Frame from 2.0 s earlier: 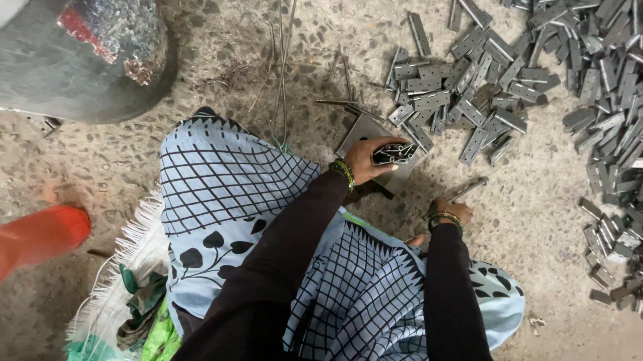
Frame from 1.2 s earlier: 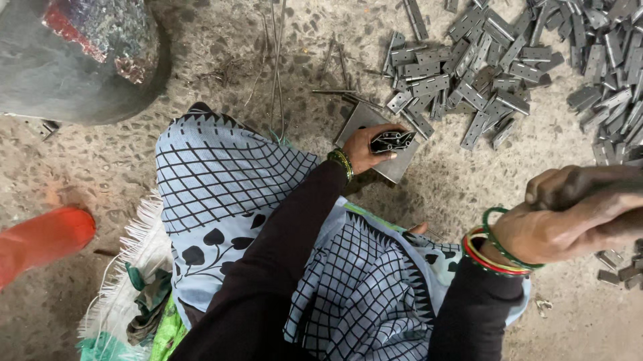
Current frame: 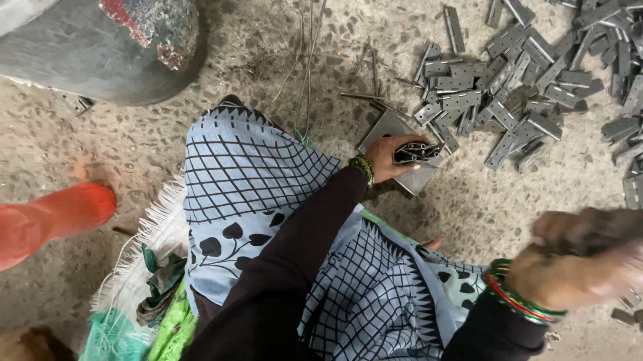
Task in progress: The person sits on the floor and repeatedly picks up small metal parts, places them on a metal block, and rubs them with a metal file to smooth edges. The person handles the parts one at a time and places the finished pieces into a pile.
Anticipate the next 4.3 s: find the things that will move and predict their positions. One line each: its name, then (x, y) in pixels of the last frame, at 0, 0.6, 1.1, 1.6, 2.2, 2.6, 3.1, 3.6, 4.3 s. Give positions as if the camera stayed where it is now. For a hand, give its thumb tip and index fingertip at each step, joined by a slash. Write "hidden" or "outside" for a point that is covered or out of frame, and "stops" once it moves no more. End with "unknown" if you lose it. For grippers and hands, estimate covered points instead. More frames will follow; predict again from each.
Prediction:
long metal rod tool: (542, 159) (499, 152) (412, 161) hidden hidden (549, 162) (419, 156) (437, 169) (421, 166)
right hand: (619, 246)/(563, 240) (489, 203)/(473, 219) (414, 191)/(413, 203) (454, 196)/(455, 193) (473, 208)/(476, 203) (502, 213)/(475, 211) (428, 192)/(422, 206) (430, 197)/(420, 214) (418, 197)/(419, 205)

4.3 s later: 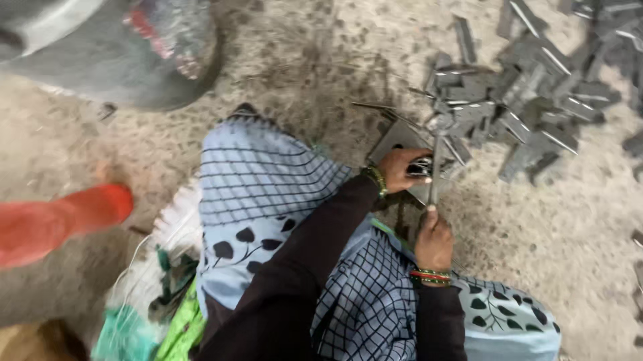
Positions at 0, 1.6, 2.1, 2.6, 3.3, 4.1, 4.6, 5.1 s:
long metal rod tool: (435, 175) (474, 221) stops
stack of metal hinges: (421, 166) outside hidden hidden hidden hidden hidden hidden
steel hinge: (514, 163) (514, 163) (508, 163) (499, 156) (422, 173) (412, 186) (399, 143) (396, 139)
steel hinge: hidden hidden hidden hidden hidden hidden (470, 113) (464, 144)
left hand: (429, 180)/(434, 152) (314, 38)/outside unknown
right hand: (430, 207)/(432, 215) (511, 207)/(521, 210) (502, 183)/(525, 186) (518, 177)/(514, 177) (427, 195)/(421, 194) (437, 191)/(416, 188) (467, 122)/(491, 100) (467, 156)/(480, 156)

